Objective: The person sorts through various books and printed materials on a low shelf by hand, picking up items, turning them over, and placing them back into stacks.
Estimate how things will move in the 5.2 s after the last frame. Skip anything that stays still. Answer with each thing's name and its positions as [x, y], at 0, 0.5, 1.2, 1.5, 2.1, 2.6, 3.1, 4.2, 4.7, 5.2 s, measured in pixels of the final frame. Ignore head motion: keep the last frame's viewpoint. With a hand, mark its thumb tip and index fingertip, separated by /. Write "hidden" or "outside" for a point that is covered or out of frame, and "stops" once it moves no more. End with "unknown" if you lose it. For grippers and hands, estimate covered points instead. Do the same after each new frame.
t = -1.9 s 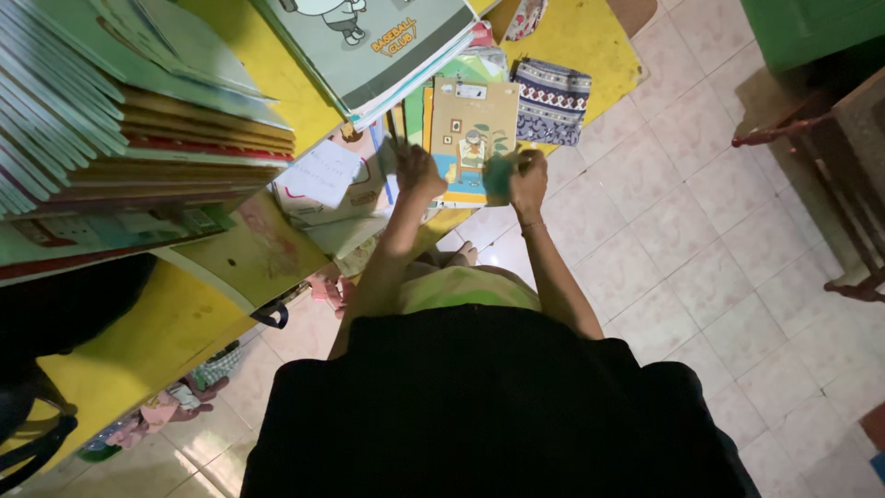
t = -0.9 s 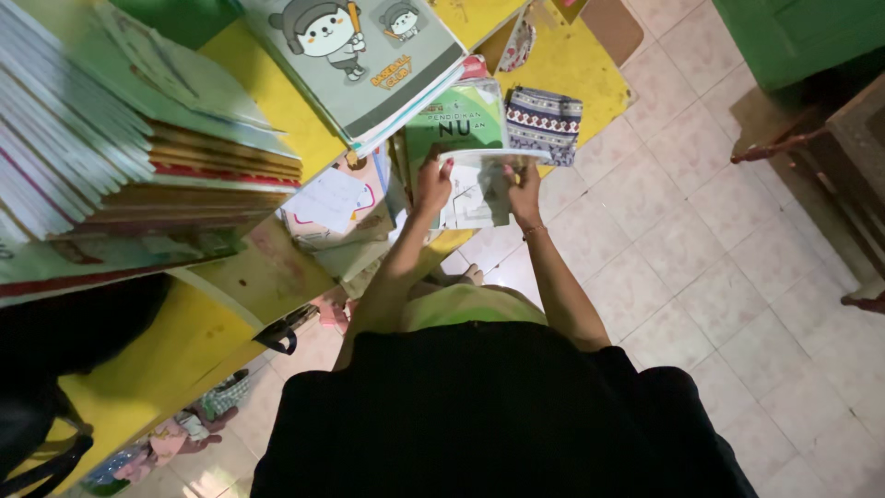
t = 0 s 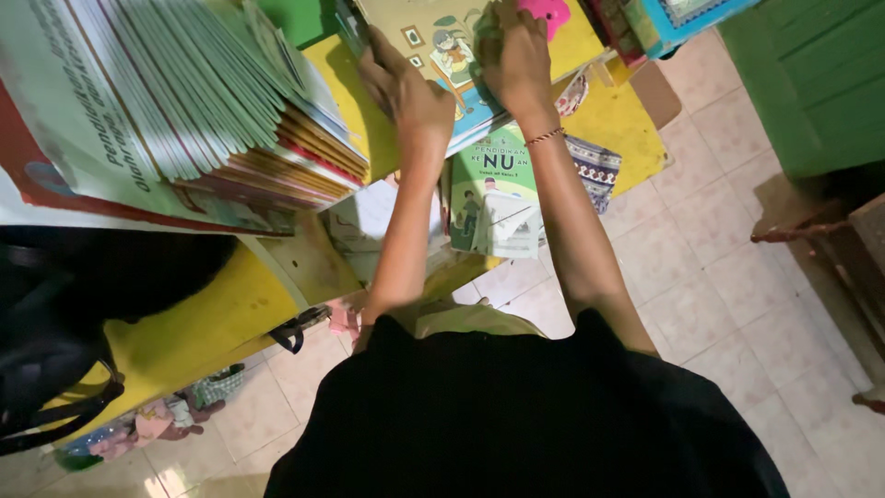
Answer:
tan and blue cartoon notebook bundle: [445, 55] [446, 77] stops
green NU textbook stack: [495, 191] [495, 191] [495, 191] [495, 191] [495, 191] [495, 191] [505, 187] [501, 189] [535, 180] [486, 175]
left hand: [437, 87]/[366, 29] [440, 116]/[419, 86] [477, 195]/[456, 167] [472, 188]/[452, 161] [491, 191]/[474, 169] [483, 181]/[456, 164] [487, 186]/[472, 173] [481, 192]/[458, 174] [520, 186]/[513, 173] [459, 163]/[441, 137]

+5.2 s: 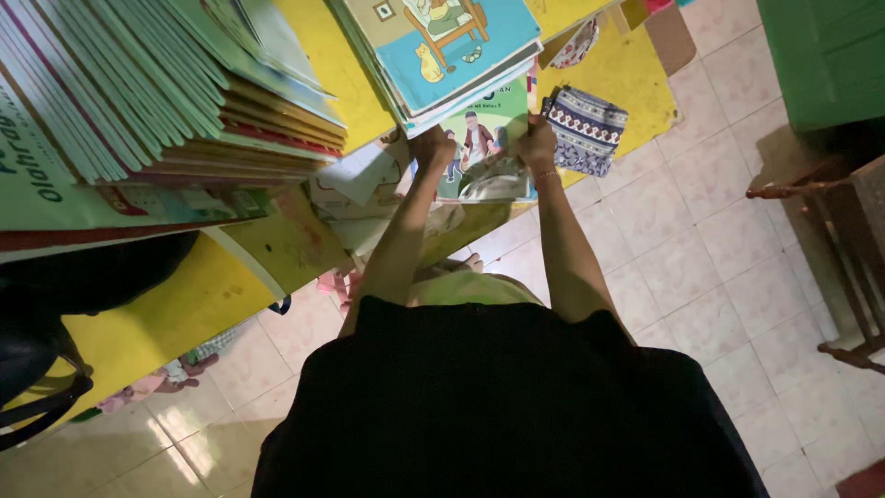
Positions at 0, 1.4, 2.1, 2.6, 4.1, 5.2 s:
green NU textbook stack: [481, 136] [591, 192] [540, 160] [505, 163] [500, 134] [502, 125]
pink English Education book: [362, 172] [362, 172] [362, 172] [362, 172] [374, 178] [429, 168]
left hand: [451, 125]/[431, 94] [517, 207]/[519, 196] [486, 165]/[476, 160] [460, 158]/[450, 157] [419, 167]/[390, 140] [386, 203]/[399, 186]
right hand: [521, 122]/[519, 111] [588, 207]/[600, 185] [554, 186]/[565, 173] [533, 183]/[557, 145] [545, 156]/[564, 151] [470, 173]/[466, 143]

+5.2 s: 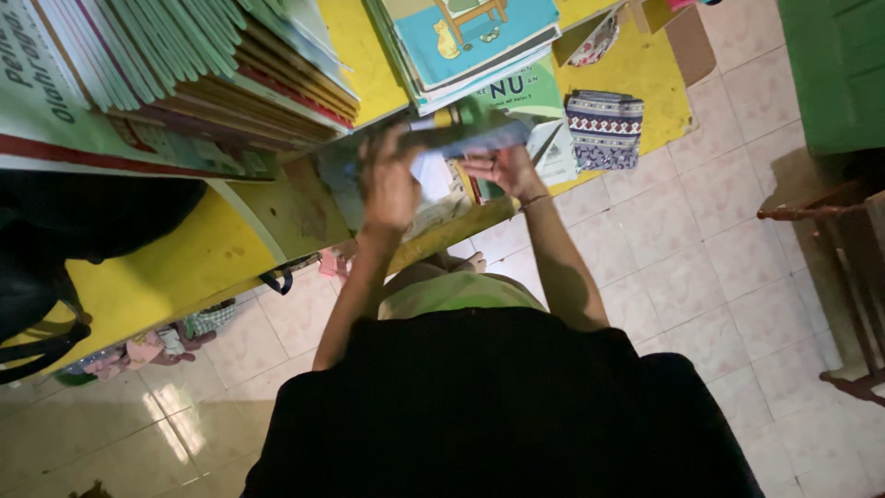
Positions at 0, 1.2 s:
pink English Education book: [449, 141] [520, 134]
left hand: [405, 171]/[419, 155] [455, 107]/[445, 97]
right hand: [487, 153]/[486, 124] [562, 143]/[572, 136]

